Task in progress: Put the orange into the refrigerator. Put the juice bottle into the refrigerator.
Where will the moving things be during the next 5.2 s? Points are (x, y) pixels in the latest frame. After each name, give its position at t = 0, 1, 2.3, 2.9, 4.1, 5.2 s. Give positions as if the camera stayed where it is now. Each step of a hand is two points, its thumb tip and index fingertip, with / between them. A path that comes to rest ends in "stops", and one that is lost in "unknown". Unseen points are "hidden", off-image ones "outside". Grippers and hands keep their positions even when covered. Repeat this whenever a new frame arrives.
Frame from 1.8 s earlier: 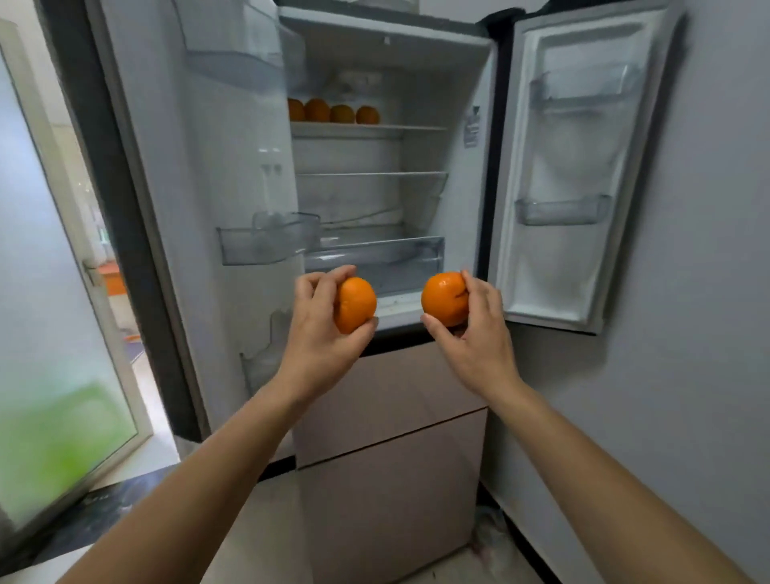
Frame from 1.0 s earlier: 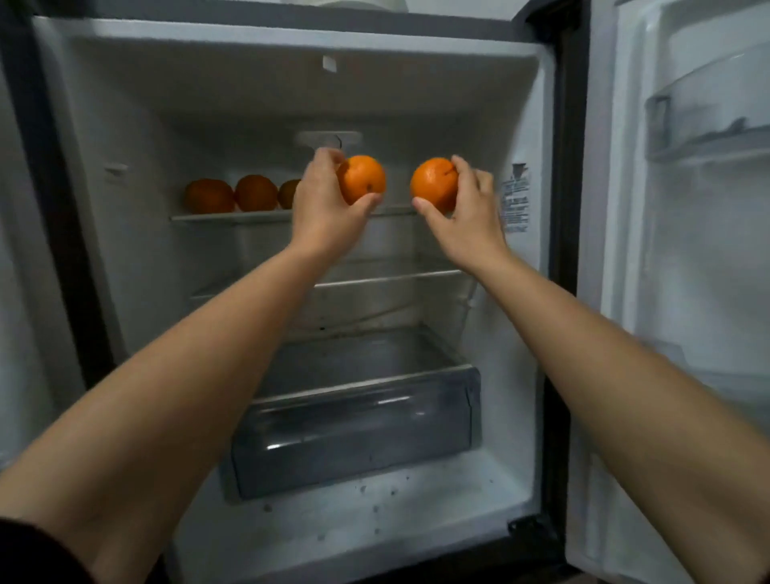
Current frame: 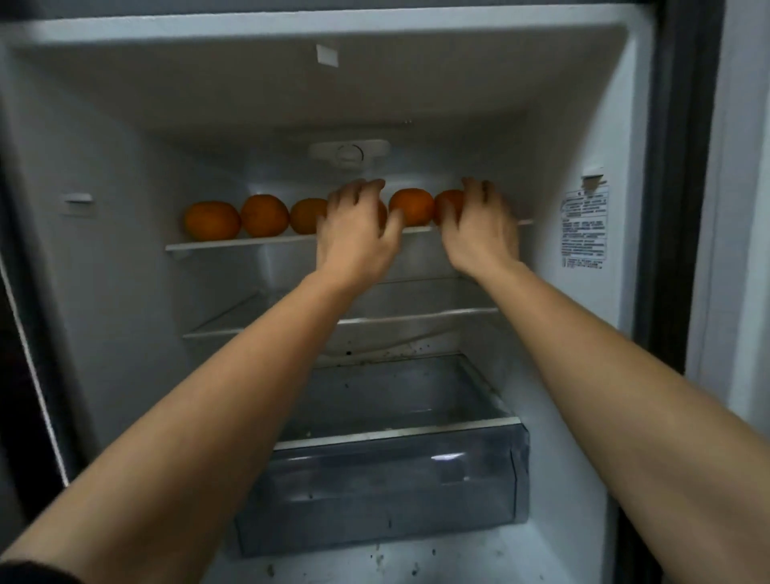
left hand: (398, 210)/(379, 184) outside unknown
right hand: (448, 205)/(467, 183) outside unknown

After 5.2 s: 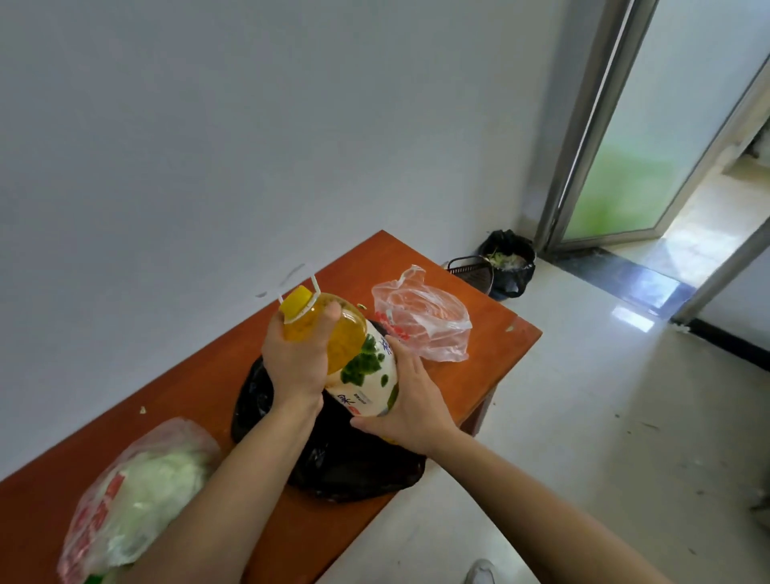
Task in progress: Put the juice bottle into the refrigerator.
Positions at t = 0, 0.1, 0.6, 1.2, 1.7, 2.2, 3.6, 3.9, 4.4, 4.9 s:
orange juice bottle: (345, 354) (345, 342) (619, 434) hidden hidden hidden hidden hidden hidden hidden
left hand: (334, 305)/(315, 301) (335, 288)/(313, 279) (730, 411)/(634, 290) unknown
right hand: (351, 423)/(387, 335) (347, 408)/(391, 319) (520, 469)/(697, 452) unknown

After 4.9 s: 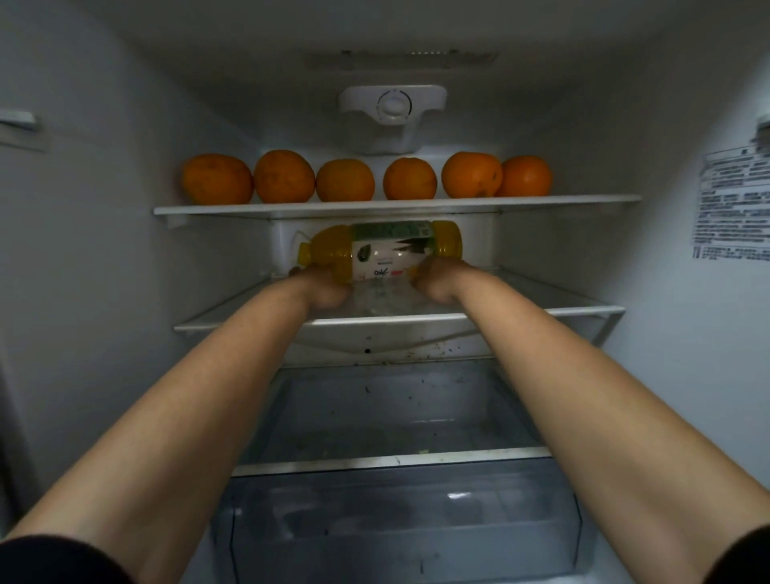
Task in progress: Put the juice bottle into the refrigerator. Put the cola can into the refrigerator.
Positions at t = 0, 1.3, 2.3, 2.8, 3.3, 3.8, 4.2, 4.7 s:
left hand: (357, 284)/(350, 276) outside unknown
right hand: (411, 279)/(411, 282) outside/(483, 536) unknown

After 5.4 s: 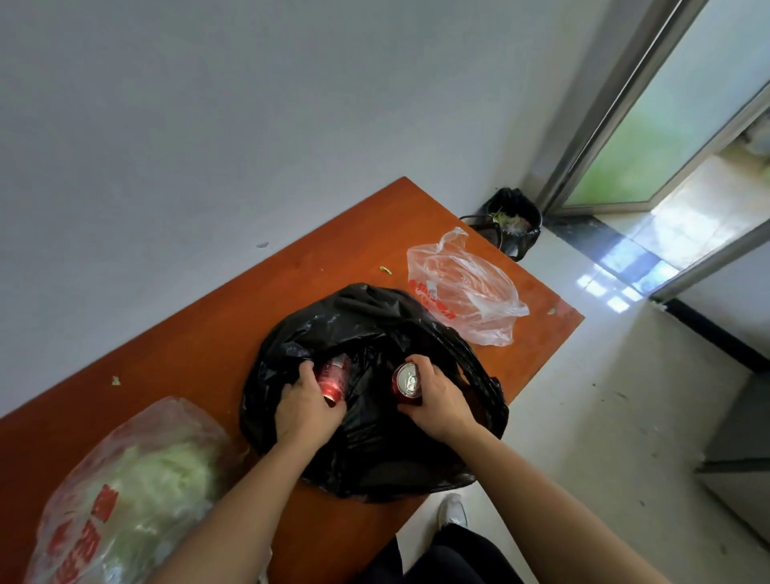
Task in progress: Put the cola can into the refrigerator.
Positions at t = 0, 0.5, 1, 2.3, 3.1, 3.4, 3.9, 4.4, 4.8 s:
red cola can: (332, 380) (359, 399) (386, 365) hidden hidden hidden hidden hidden hidden
red cola can: (408, 382) (421, 387) (496, 369) hidden hidden hidden hidden hidden hidden
left hand: (344, 399)/(310, 364) (380, 417)/(355, 374) (423, 392)/(385, 346) unknown
right hand: (398, 408)/(407, 359) (405, 409)/(430, 359) (467, 390)/(531, 346) unknown

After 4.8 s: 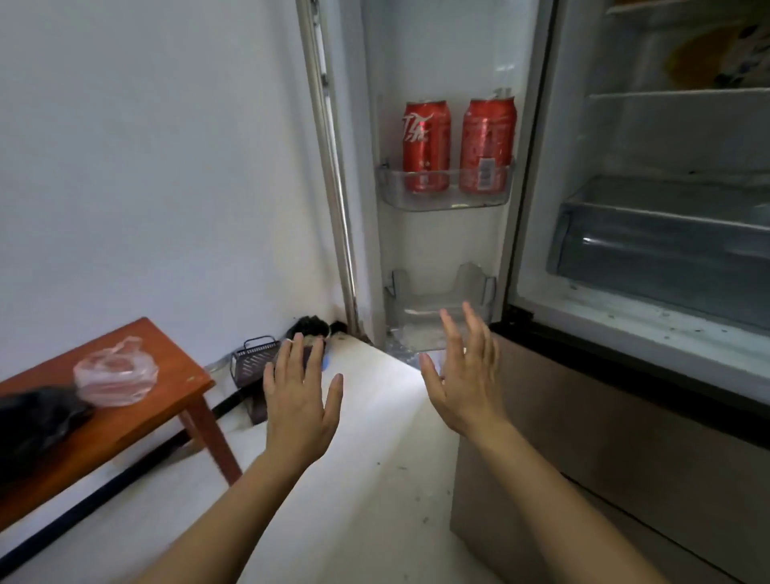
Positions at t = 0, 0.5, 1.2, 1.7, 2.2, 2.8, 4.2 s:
red cola can: hidden hidden hidden hidden outside outside (41, 392)
black plastic bag: (36, 427) (36, 427) (36, 427) (36, 427) (8, 461) (1, 459) outside
left hand: (337, 377)/(320, 346) (19, 483)/(4, 443) outside outside outside outside outside
right hand: (424, 356)/(445, 312) (166, 422)/(186, 368) outside outside outside outside (13, 390)/(51, 383)

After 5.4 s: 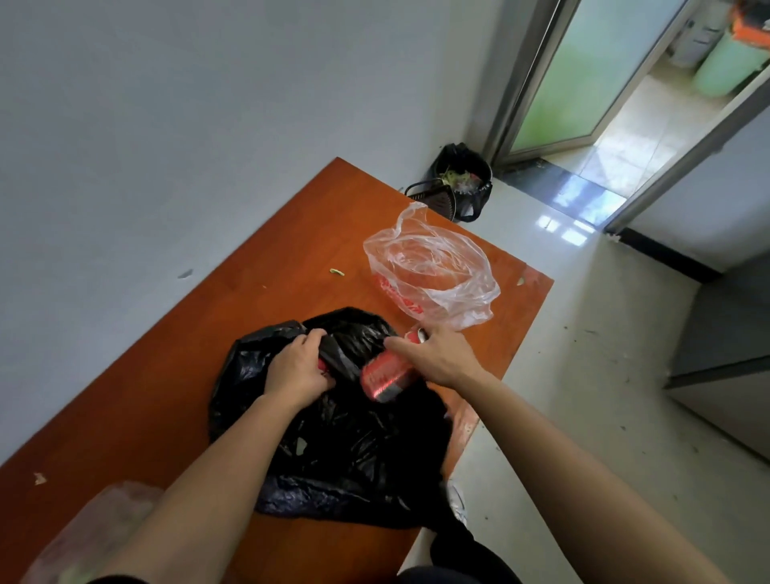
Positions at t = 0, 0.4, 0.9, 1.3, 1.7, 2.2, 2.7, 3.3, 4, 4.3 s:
red cola can: (392, 368) (389, 422) (398, 407) (394, 372) (499, 345) outside hidden hidden outside outside
red cola can: (321, 367) (309, 354) (319, 365) (289, 375) (352, 325) outside hidden hidden outside outside
left hand: (336, 376)/(326, 334) (325, 364)/(296, 324) (324, 372)/(305, 341) (311, 395)/(277, 361) (392, 349)/(343, 297) unknown
right hand: (385, 337)/(408, 343) (359, 404)/(379, 341) (375, 379)/(395, 349) (370, 368)/(407, 334) (484, 346)/(528, 313) outside unknown

